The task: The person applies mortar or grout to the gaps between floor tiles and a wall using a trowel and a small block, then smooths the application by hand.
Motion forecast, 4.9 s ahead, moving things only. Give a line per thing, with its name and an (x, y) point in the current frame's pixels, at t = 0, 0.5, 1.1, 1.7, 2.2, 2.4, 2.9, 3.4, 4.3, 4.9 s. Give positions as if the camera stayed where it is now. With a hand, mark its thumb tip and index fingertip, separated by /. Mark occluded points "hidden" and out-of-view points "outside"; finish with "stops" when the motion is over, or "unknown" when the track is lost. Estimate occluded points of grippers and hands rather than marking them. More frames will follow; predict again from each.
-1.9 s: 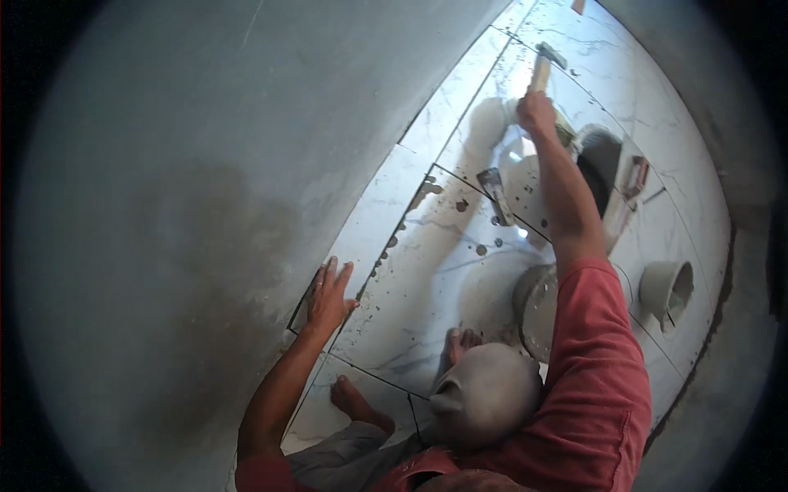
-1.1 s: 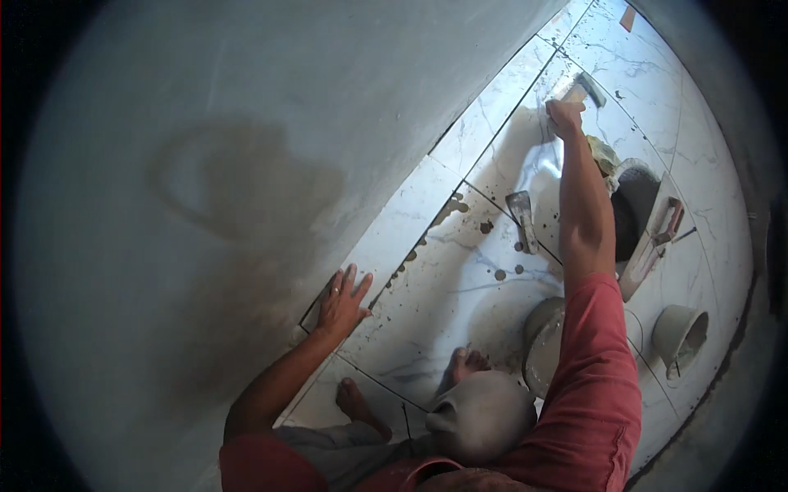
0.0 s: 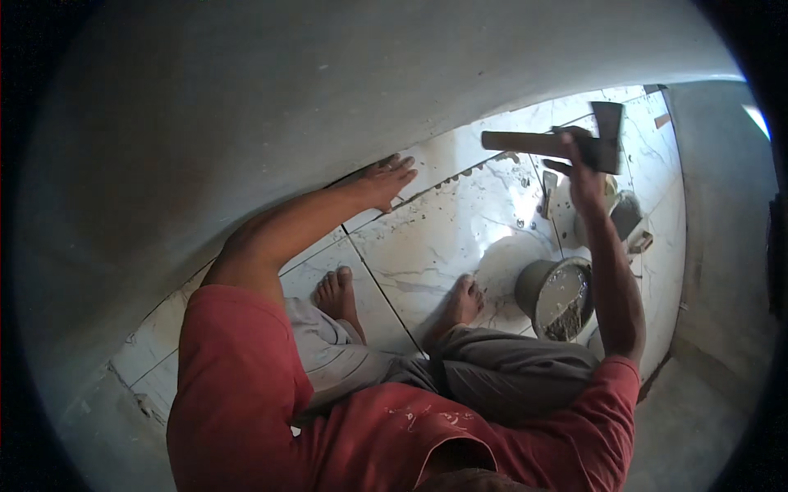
hatchet-style hammer with wooden handle: (563, 145) (474, 196) (454, 188) (474, 160) (497, 153) (502, 158) (489, 154) (480, 154) (549, 123) (561, 118)
left hand: (387, 206)/(417, 168) (380, 198)/(400, 165) (374, 187)/(391, 164) (327, 240)/(339, 226) (349, 218)/(375, 203) (351, 227)/(376, 214) (349, 224)/(372, 213) (350, 205)/(372, 195) (347, 202)/(368, 190) (347, 194)/(368, 179)
right hand: (570, 137)/(566, 128) (466, 201)/(466, 177) (451, 196)/(445, 174) (464, 156)/(462, 145) (493, 148)/(491, 141) (497, 151)/(496, 144) (478, 153)/(477, 149) (476, 150)/(476, 143) (544, 116)/(545, 116) (553, 115)/(557, 111)

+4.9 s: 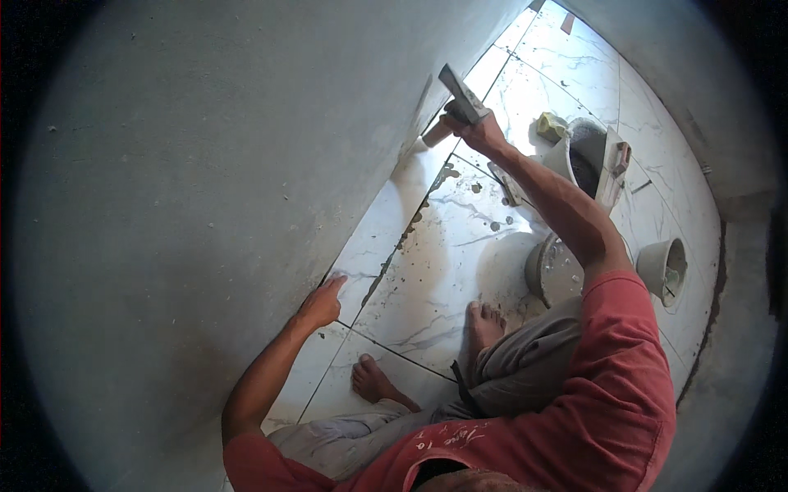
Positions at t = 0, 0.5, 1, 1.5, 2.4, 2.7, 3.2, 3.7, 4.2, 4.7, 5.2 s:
left hand: (331, 297)/(341, 274) (332, 297)/(341, 273) (405, 211)/(403, 188) (405, 189)/(394, 172) (402, 190)/(401, 175) (400, 198)/(407, 179) (399, 195)/(409, 179) (401, 195)/(410, 177) (407, 191)/(407, 179) (411, 203)/(407, 179) (408, 209)/(406, 178)
right hand: (444, 116)/(447, 108) (440, 124)/(445, 118) (440, 124)/(441, 117) (456, 123)/(459, 123) (448, 121)/(452, 120) (446, 122)/(445, 114) (450, 124)/(451, 114) (446, 124)/(447, 116) (448, 119)/(451, 113) stops

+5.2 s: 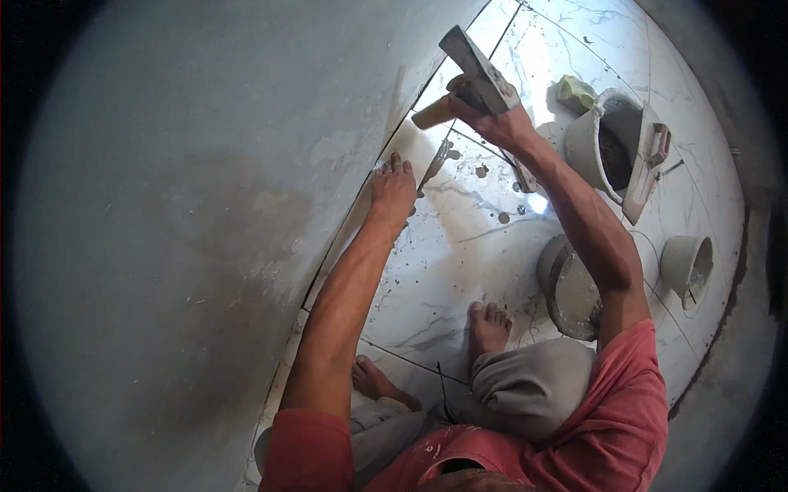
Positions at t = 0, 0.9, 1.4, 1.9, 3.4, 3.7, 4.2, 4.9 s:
hatchet-style hammer with wooden handle: (464, 91) (459, 81) (448, 74) (441, 82) (446, 85) (450, 95) (456, 95) (443, 110)
left hand: (406, 194)/(402, 158) (404, 188)/(403, 159) (395, 185)/(401, 159) (390, 178)/(404, 158) (393, 181)/(406, 158) (397, 180)/(405, 157) (398, 180)/(406, 157) (375, 220)/(387, 199)
right hand: (448, 97)/(451, 85) (447, 91)/(450, 84) (437, 84)/(439, 82) (431, 95)/(435, 92) (433, 99)/(438, 96) (432, 104)/(439, 96) (437, 102)/(444, 91) (424, 127)/(430, 111)

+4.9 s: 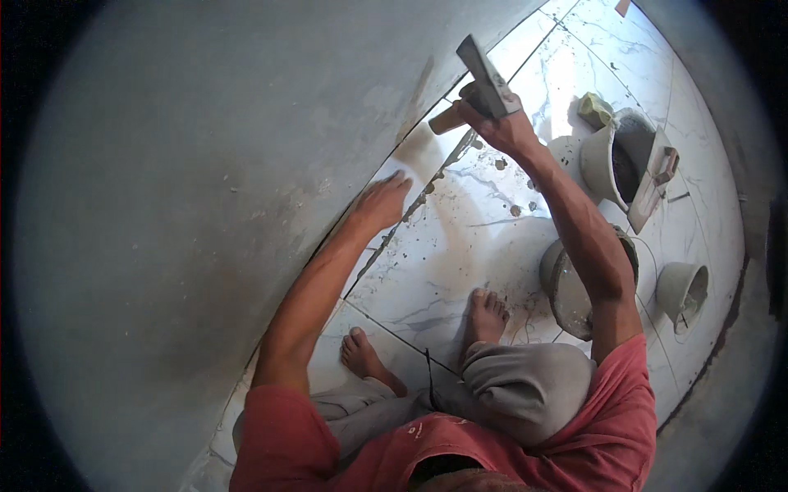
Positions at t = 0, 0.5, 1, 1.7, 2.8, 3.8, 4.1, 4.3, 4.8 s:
hatchet-style hammer with wooden handle: (475, 96) (458, 114) (439, 131) (437, 152) (475, 138) (458, 162) (480, 146) (482, 137) (493, 126)
left hand: (390, 194)/(405, 178) (363, 221)/(380, 198) (367, 224)/(381, 201) (328, 315)/(336, 297) (334, 307)/(339, 288) (324, 297)/(328, 276) (318, 286)/(317, 263) stops
right hand: (457, 107)/(463, 95) (445, 119)/(450, 104) (426, 140)/(433, 127) (423, 158)/(427, 150) (454, 135)/(454, 131) (437, 166)/(437, 155) (456, 147)/(457, 133) (464, 138)/(466, 125) (473, 127)/(474, 114)

